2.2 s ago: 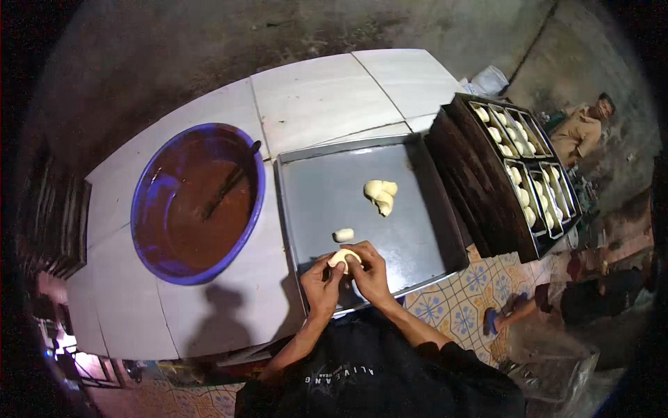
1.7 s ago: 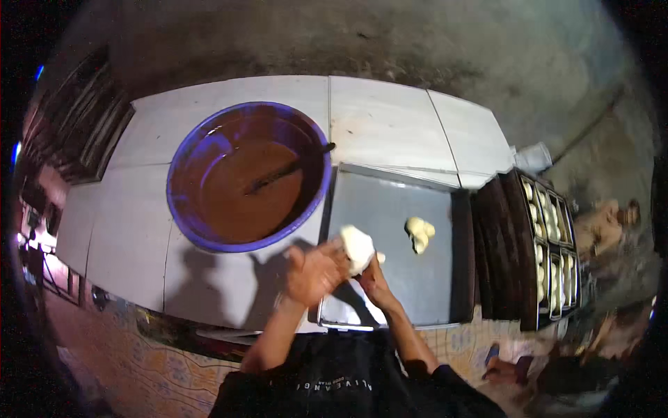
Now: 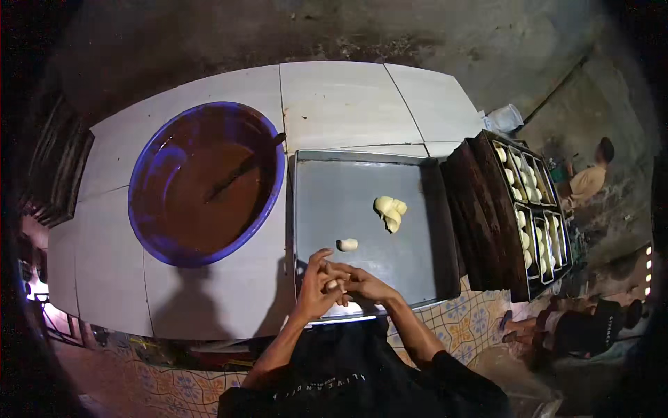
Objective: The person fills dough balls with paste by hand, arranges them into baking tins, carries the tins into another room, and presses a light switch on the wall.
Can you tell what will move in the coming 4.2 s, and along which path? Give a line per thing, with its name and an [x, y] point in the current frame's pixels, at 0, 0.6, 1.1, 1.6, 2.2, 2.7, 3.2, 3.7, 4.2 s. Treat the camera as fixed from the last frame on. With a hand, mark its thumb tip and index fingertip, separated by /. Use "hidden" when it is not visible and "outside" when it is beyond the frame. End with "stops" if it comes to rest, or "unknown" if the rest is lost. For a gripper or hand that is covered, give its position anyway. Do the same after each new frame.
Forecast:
pale filled dough ball: [332, 284] [343, 248] [573, 219] hidden hidden hidden hidden hidden hidden
pale filled dough ball: [348, 245] [345, 254] [569, 224] hidden hidden hidden hidden hidden hidden
pale filled dough ball: hidden hidden hidden hidden hidden [330, 264] [325, 273] [233, 231] [304, 243]
left hand: [344, 284]/[333, 257] [310, 277]/[312, 268] [303, 275]/[306, 269] [296, 277]/[296, 274] [317, 273]/[319, 268] [331, 282]/[316, 254] [293, 263]/[312, 258] [253, 188]/[251, 184] [299, 245]/[300, 226]
right hand: [338, 278]/[330, 257] [342, 264]/[339, 247] [565, 222]/[576, 216] [581, 240]/[588, 237] [384, 222]/[390, 214] [335, 275]/[336, 247] [306, 284]/[303, 252] [311, 268]/[314, 226] [321, 245]/[313, 239]

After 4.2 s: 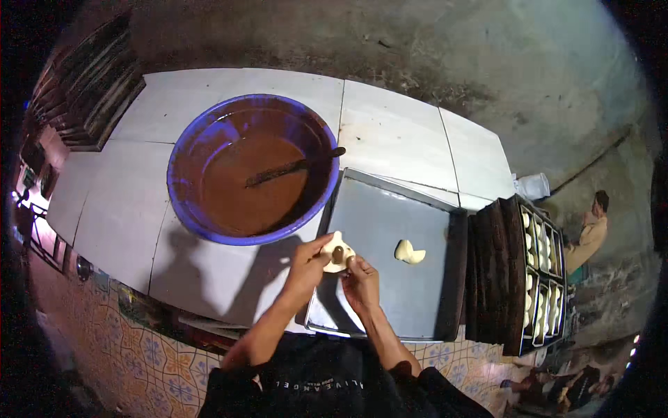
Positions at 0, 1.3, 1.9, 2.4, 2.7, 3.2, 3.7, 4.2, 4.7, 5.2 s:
irregular lump of pale dough: [409, 253] [409, 253] [371, 309] [342, 289] [347, 300] [346, 301] [346, 303] [346, 303] hidden hidden
pale filled dough ball: [336, 254] [367, 271] stops
pale filled dough ball: hidden hidden hidden [475, 297] [389, 286] [360, 282] [286, 216] [343, 254] [351, 288] [357, 300]
left hand: [331, 254]/[337, 237] [330, 284]/[325, 262] [340, 296]/[344, 287] [360, 302]/[355, 286] [359, 291]/[361, 278] [321, 273]/[354, 271] [309, 178]/[301, 195] [334, 247]/[337, 243] [353, 287]/[348, 288] [352, 303]/[347, 271]
right hand: [349, 260]/[343, 253] [392, 280]/[400, 262] [370, 323]/[373, 310] [473, 299]/[472, 279] [393, 289]/[393, 279] [342, 292]/[351, 253] [338, 291]/[352, 244] [344, 271]/[348, 255] [350, 292]/[351, 280] [358, 301]/[353, 281]

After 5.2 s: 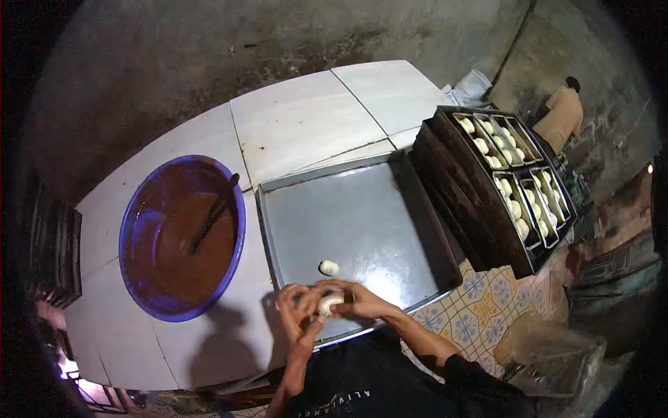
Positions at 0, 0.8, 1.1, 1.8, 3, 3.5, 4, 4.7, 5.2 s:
irregular lump of pale dough: hidden [316, 297] [327, 296] [336, 303] [343, 287] [341, 287] [348, 287] [360, 295] [360, 295]
pale filled dough ball: [329, 269] [359, 273] [552, 236] hidden hidden hidden hidden hidden hidden
pale filled dough ball: [330, 304] [363, 283] [553, 243] hidden hidden hidden hidden hidden hidden
left hand: [322, 312]/[298, 286] [314, 302]/[312, 291] [318, 292]/[328, 285] [332, 288]/[334, 288] [347, 292]/[338, 282] [343, 294]/[335, 283] [349, 297]/[337, 289] [391, 333]/[385, 319] [317, 389]/[308, 383]
right hand: [334, 303]/[320, 286] [355, 291]/[348, 260] [547, 247]/[557, 222] [577, 213]/[580, 207] [546, 191]/[543, 185] [553, 208]/[547, 198] [559, 196]/[557, 178] [525, 267]/[530, 243] [514, 253]/[521, 246]

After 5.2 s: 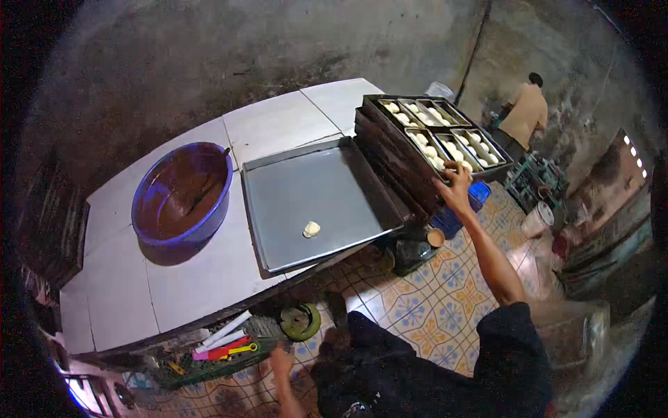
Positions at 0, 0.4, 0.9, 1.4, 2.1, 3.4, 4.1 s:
black tray of dough-filled baking tins: [439, 131] [439, 131] [439, 131] [439, 131] [439, 138] [432, 140] [429, 144]
left hand: [292, 347]/[284, 343] [305, 370]/[297, 367] [300, 371]/[292, 369] [349, 312]/[354, 299] [401, 155]/[383, 153] [407, 161]/[397, 151] [408, 171]/[396, 156]
right hand: [437, 183]/[445, 178] [438, 185]/[445, 179] [438, 183]/[444, 177] [433, 192]/[441, 180] [480, 131]/[483, 134] [466, 131]/[467, 136] [470, 132]/[471, 141]

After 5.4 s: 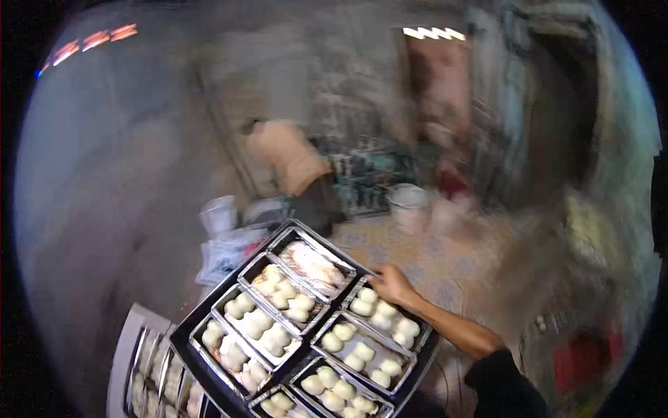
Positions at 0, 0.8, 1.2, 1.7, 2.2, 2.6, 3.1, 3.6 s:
black tray of dough-filled baking tins: [303, 343] [246, 313] [285, 299] [313, 348] [380, 314] [379, 312] [386, 321] [442, 319]
left hand: [246, 395]/[240, 387] [238, 262]/[247, 259] [273, 237]/[283, 235] [327, 255]/[341, 253] [379, 210]/[392, 213] [363, 221]/[378, 225] [348, 205]/[365, 210] [440, 144]/[457, 156]
right hand: [371, 279]/[373, 273] [356, 356]/[369, 363] [362, 349]/[376, 356] [394, 399]/[408, 412] outside outside outside outside

